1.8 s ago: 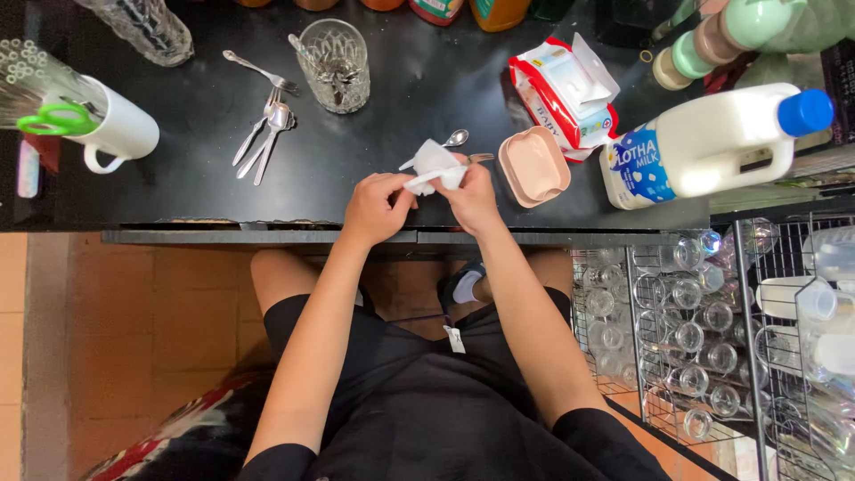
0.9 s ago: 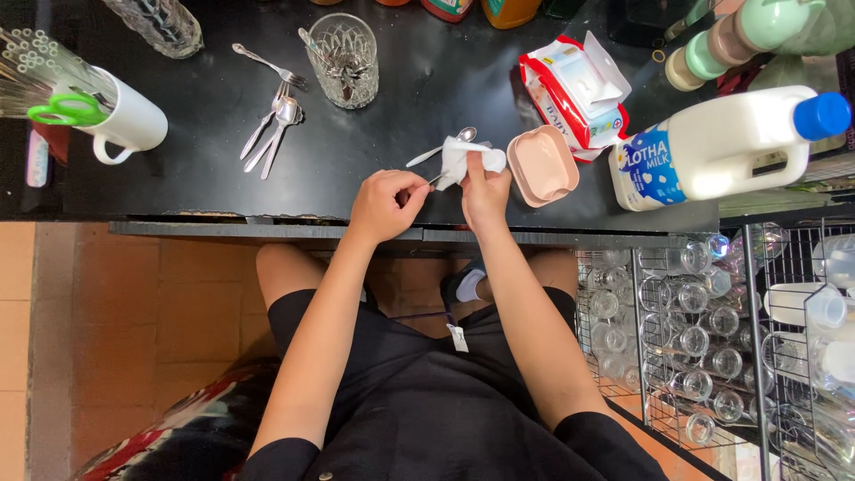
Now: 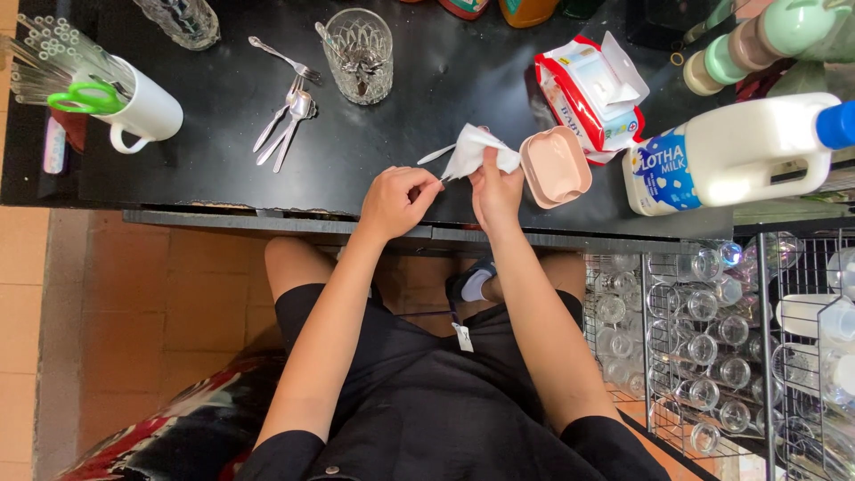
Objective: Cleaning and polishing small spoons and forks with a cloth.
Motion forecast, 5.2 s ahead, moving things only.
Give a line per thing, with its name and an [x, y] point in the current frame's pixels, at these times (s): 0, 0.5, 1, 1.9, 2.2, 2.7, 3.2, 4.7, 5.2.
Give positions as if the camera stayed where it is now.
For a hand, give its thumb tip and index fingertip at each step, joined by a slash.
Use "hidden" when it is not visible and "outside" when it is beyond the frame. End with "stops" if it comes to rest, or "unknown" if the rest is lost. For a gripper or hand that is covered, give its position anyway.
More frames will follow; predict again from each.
white wipe cloth: [478, 151] [478, 148] [448, 167] [443, 177] [475, 150] [491, 149] [445, 174] [479, 152] [476, 148]
small metal fork: [454, 172] [454, 171] [458, 162] [450, 169] [451, 172] [456, 171] [450, 162] [415, 135] [415, 135]
larger metal spoon: [285, 132] [285, 132] [285, 132] [285, 132] [285, 132] [285, 132] [285, 132] [285, 132] [300, 119]
left hand: [437, 184]/[434, 191] [435, 183]/[432, 191] [429, 183]/[431, 181] [428, 184]/[432, 179] [438, 179]/[434, 183] [438, 180]/[435, 186] [430, 183]/[431, 180] [281, 144]/[264, 134] [287, 132]/[280, 142]
right hand: [490, 147]/[485, 133] [484, 149]/[482, 138] [445, 173]/[443, 156] [443, 176]/[438, 165] [474, 154]/[482, 140] [499, 146]/[500, 137] [444, 173]/[440, 159] [489, 151]/[485, 129] [485, 147]/[479, 125]

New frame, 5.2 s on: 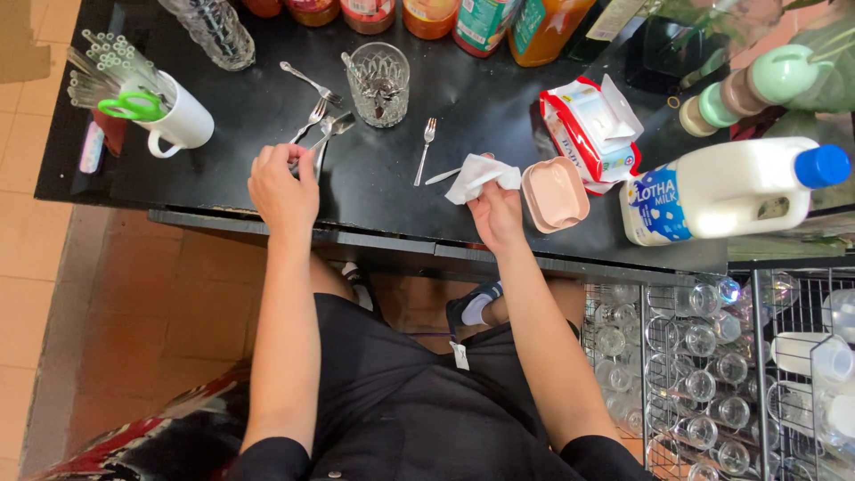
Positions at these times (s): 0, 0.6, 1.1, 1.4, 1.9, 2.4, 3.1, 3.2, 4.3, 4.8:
white wipe cloth: [481, 176] [482, 180] [488, 190] [485, 192] [486, 185] [497, 181] [513, 182] [512, 180] [503, 189] [506, 195]
larger metal spoon: [325, 138] [460, 192] [470, 205] [468, 210] [468, 204] stops
left hand: [311, 150]/[303, 158] [451, 196]/[446, 197] [453, 215]/[450, 216] [454, 215]/[449, 216] [455, 213]/[450, 215] [453, 213]/[450, 214] [450, 211]/[448, 218] stops
right hand: [489, 176]/[485, 156] [492, 179]/[487, 163] [495, 179]/[493, 175] [487, 185]/[484, 178] [493, 175]/[478, 169] [505, 174]/[502, 160] [529, 172]/[514, 165] [531, 171]/[515, 162] [503, 189]/[513, 172] [503, 185]/[509, 174]

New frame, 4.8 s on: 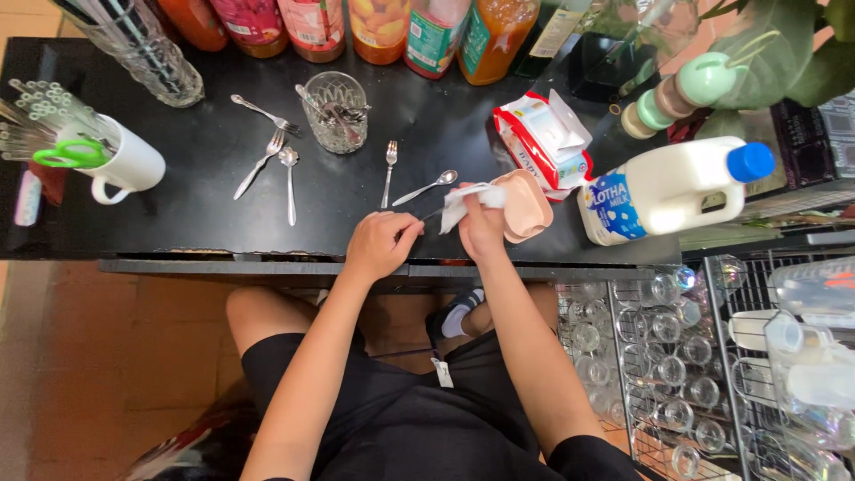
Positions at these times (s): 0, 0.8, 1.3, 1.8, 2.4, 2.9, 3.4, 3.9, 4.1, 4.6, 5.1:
right hand: [467, 193]/[471, 182] [463, 194]/[467, 175] [467, 198]/[477, 179] [472, 196]/[481, 187] [442, 208]/[434, 196] [479, 189]/[478, 178] [462, 196]/[475, 173] [453, 199]/[445, 187] [469, 195]/[477, 179] [462, 194]/[468, 178] [454, 199]/[458, 185]

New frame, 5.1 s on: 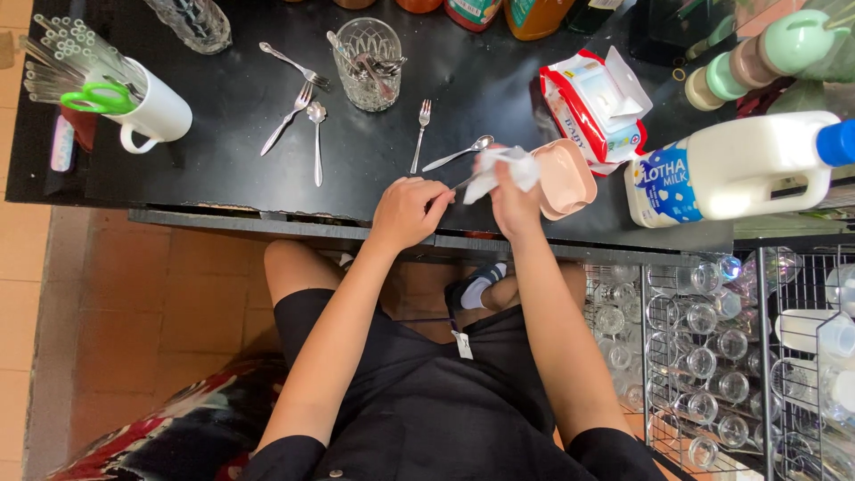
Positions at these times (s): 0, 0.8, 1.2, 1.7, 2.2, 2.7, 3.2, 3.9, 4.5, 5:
white wipe cloth: [502, 171] [513, 170] [516, 165] [511, 163] [479, 177] [510, 159] [488, 173] [516, 171] [504, 164] [508, 164]
right hand: [491, 168]/[497, 153] [515, 165]/[514, 150] [514, 155]/[504, 131] [527, 154]/[509, 145] [479, 180]/[486, 159] [514, 164]/[515, 144] [488, 179]/[497, 159] [518, 175]/[526, 156] [506, 173]/[514, 154] [517, 165]/[516, 154]

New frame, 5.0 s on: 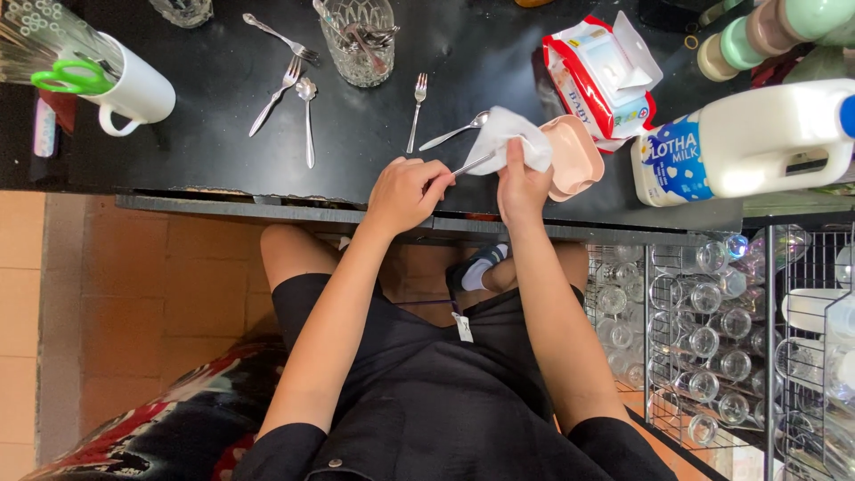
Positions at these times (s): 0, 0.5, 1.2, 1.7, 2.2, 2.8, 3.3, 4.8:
white wipe cloth: [509, 142] [476, 172] [510, 139] [512, 146] [513, 145] [511, 154] [519, 154] [519, 153]
right hand: [518, 142]/[517, 130] [461, 182]/[470, 169] [516, 144]/[520, 129] [510, 148]/[518, 133] [508, 154]/[520, 132] [501, 160]/[514, 137] [508, 153]/[524, 135] [502, 152]/[515, 136]

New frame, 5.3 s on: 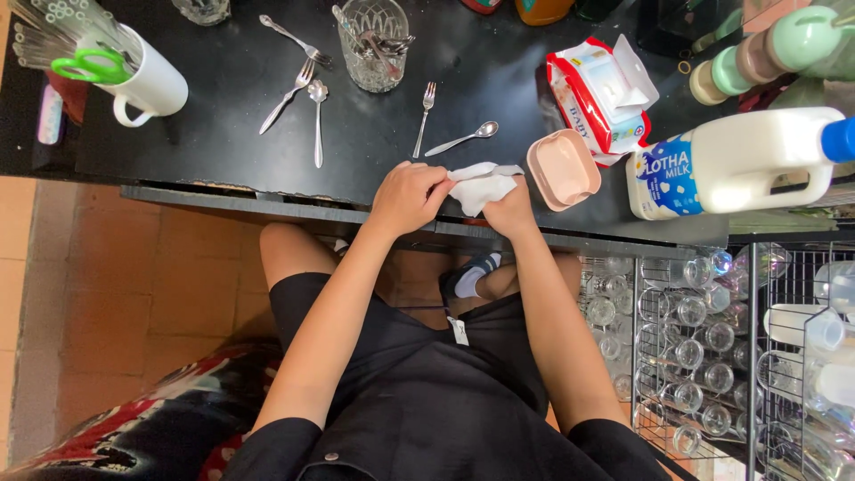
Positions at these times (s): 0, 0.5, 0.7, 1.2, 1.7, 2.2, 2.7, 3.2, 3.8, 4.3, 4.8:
white wipe cloth: [482, 186] [526, 173] [526, 163] [487, 180] [517, 164] [524, 163] [520, 166] [519, 157] [508, 154] [509, 160] [511, 162]
larger metal spoon: [473, 176] [484, 170] [484, 170] [483, 168] [475, 181] [427, 156] [440, 147] stops
small metal spoon: [318, 122] [318, 122] [318, 122] [318, 122] [318, 122] [318, 122] [319, 117] [449, 156] [475, 182] [474, 162] [477, 171]
left hand: [453, 182]/[439, 190] [456, 183]/[446, 189] [456, 184]/[446, 192] [452, 180]/[440, 186] [444, 198]/[437, 207] [409, 173]/[408, 183] [318, 136]/[304, 138] [438, 175]/[429, 174] [465, 188]/[460, 186] [453, 178]/[447, 177] [454, 183]/[452, 179]
right hand: [472, 191]/[469, 180] [517, 163]/[524, 148] [523, 157]/[531, 144] [467, 183]/[463, 174] [501, 157]/[504, 151] [503, 155]/[506, 146] [495, 161]/[499, 148] [502, 159]/[510, 138] [493, 149]/[492, 148] stops

